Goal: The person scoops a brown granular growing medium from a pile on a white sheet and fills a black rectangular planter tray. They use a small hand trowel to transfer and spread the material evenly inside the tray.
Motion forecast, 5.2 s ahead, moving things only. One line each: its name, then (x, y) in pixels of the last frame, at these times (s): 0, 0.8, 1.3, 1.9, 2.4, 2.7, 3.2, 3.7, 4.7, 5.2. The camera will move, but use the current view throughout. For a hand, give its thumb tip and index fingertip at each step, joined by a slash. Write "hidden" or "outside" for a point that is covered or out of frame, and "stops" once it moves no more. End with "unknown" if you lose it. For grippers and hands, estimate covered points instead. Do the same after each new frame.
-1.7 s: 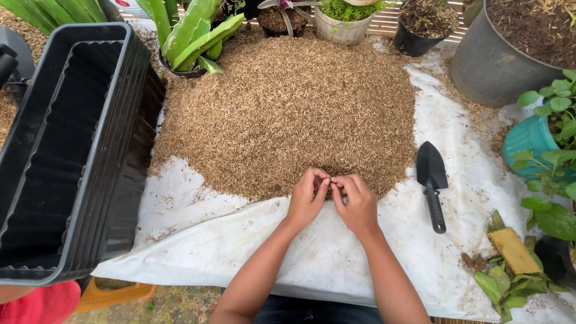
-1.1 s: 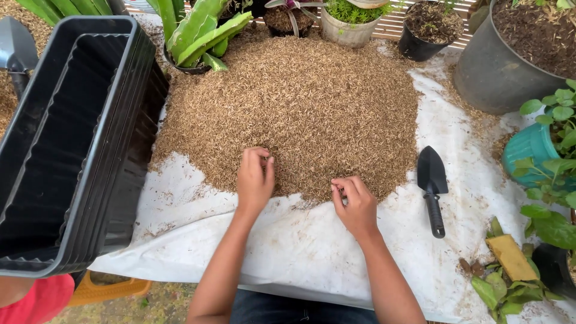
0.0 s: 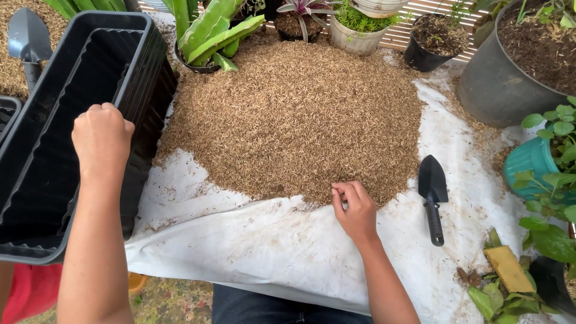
black rectangular planter tray: (67, 137) (57, 132) (53, 106) (48, 86) (77, 64) (147, 97) (181, 141) (204, 133) (314, 220) (315, 222)
left hand: (107, 129)/(110, 134) (104, 116)/(97, 118) (91, 113)/(62, 97) (71, 110)/(41, 95) (92, 101)/(54, 106) (160, 145)/(133, 146) (199, 191)/(197, 201) (221, 211)/(227, 206) (321, 256)/(313, 265) (332, 178)/(312, 163)
right hand: (335, 190)/(334, 186) (336, 190)/(334, 186) (335, 191)/(334, 187) (335, 192)/(333, 189) (336, 191)/(334, 188) (342, 189)/(343, 184) (362, 174)/(343, 172) (401, 194)/(386, 184) (454, 268)/(442, 266) (474, 221)/(456, 241)

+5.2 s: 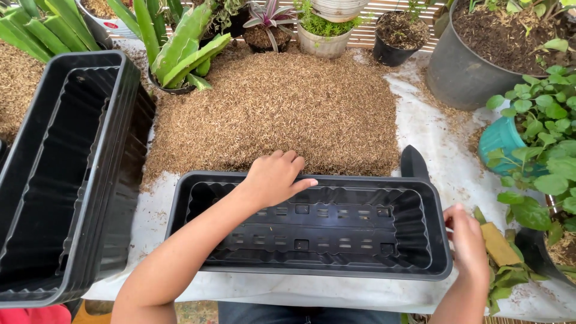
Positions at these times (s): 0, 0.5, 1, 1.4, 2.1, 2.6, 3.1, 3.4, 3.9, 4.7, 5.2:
small black hand trowel: (415, 167) (417, 168) (421, 174) (389, 161) (383, 158) (387, 154) (388, 149) (374, 159) (287, 211) (247, 224) (247, 194)
left hand: (315, 182)/(294, 170) (311, 177)/(290, 190) (314, 176)/(287, 187) (313, 177)/(289, 188) (312, 179)/(291, 189) (311, 178)/(291, 188) (308, 177)/(294, 184) (308, 177)/(294, 184) (303, 180)/(295, 184) stops
right hand: (456, 204)/(443, 225) (441, 191)/(429, 192) (447, 203)/(446, 199) (411, 186)/(407, 175) (386, 171)/(393, 161) (401, 166)/(406, 156) (413, 162)/(416, 153) (413, 175)/(414, 161) (357, 222)/(349, 206) (280, 233)/(278, 219) (290, 205)/(283, 201)

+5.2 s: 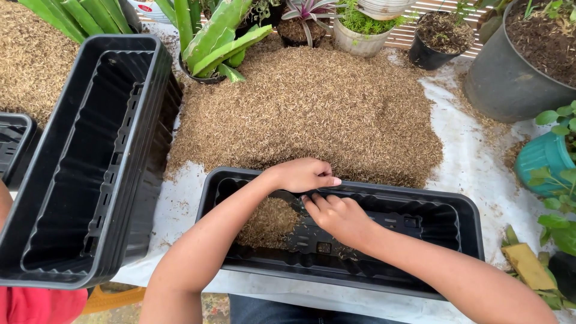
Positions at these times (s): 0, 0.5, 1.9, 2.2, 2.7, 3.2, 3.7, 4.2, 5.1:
small black hand trowel: (293, 198) (282, 232) (282, 217) (278, 230) (308, 237) (384, 231) (493, 180) (444, 162) (426, 161)
right hand: (317, 207)/(309, 202) (305, 240)/(293, 223) (303, 229)/(295, 218) (299, 239)/(292, 229) (334, 242)/(320, 233) (423, 242)/(398, 227) (506, 199)/(522, 188) (450, 178)/(456, 173) (431, 166)/(432, 164)

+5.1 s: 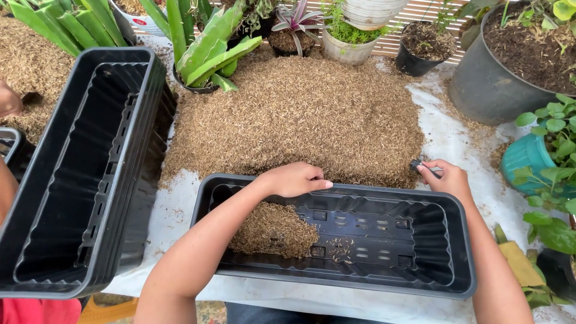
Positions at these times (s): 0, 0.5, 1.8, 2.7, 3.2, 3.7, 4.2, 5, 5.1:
small black hand trowel: (415, 164) (422, 159) (347, 237) (333, 242) (330, 246) (372, 234) (354, 231) (382, 234) (395, 223)
right hand: (420, 168)/(421, 166) (431, 163)/(432, 165) (368, 245)/(364, 234) (352, 252)/(364, 244) (350, 256)/(357, 252) (391, 244)/(406, 241) (373, 245)/(387, 244) (406, 243)/(421, 239) (425, 239)/(426, 224)

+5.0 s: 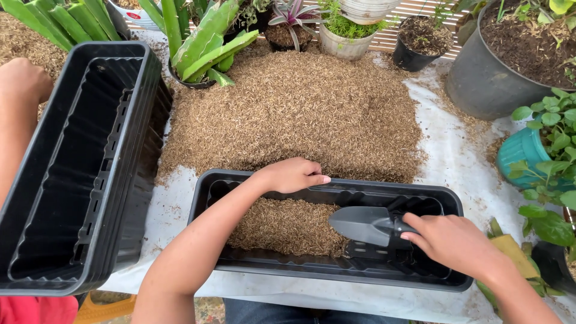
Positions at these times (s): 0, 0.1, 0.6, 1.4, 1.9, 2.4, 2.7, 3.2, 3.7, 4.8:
small black hand trowel: (380, 228) (393, 217) (455, 150) (418, 144) (411, 150) (418, 150) (424, 147) (414, 174) (376, 229) (372, 238)
right hand: (404, 236)/(418, 232) (423, 232)/(424, 217) (462, 174)/(475, 168) (419, 159)/(425, 157) (409, 162)/(411, 159) (425, 157)/(424, 159) (435, 154)/(434, 154) (438, 188)/(432, 185) (401, 237)/(398, 231) (400, 248)/(405, 248)

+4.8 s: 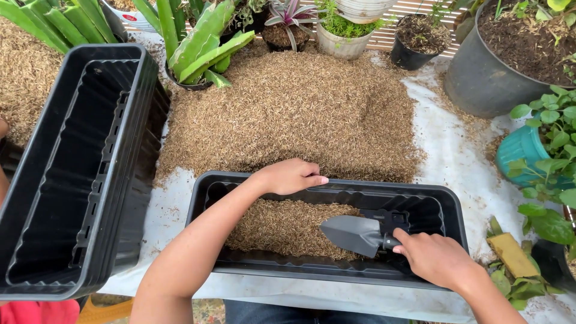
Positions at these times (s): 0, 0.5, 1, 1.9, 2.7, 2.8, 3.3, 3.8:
small black hand trowel: (371, 238) (408, 240) (359, 240) (410, 244) (461, 160) (454, 167) (411, 166) (405, 159)
right hand: (399, 248)/(404, 248) (434, 248)/(447, 262) (379, 245)/(394, 253) (434, 247)/(455, 268) (475, 188)/(484, 178) (461, 190)/(471, 184) (417, 185)/(419, 176) (410, 170)/(410, 165)

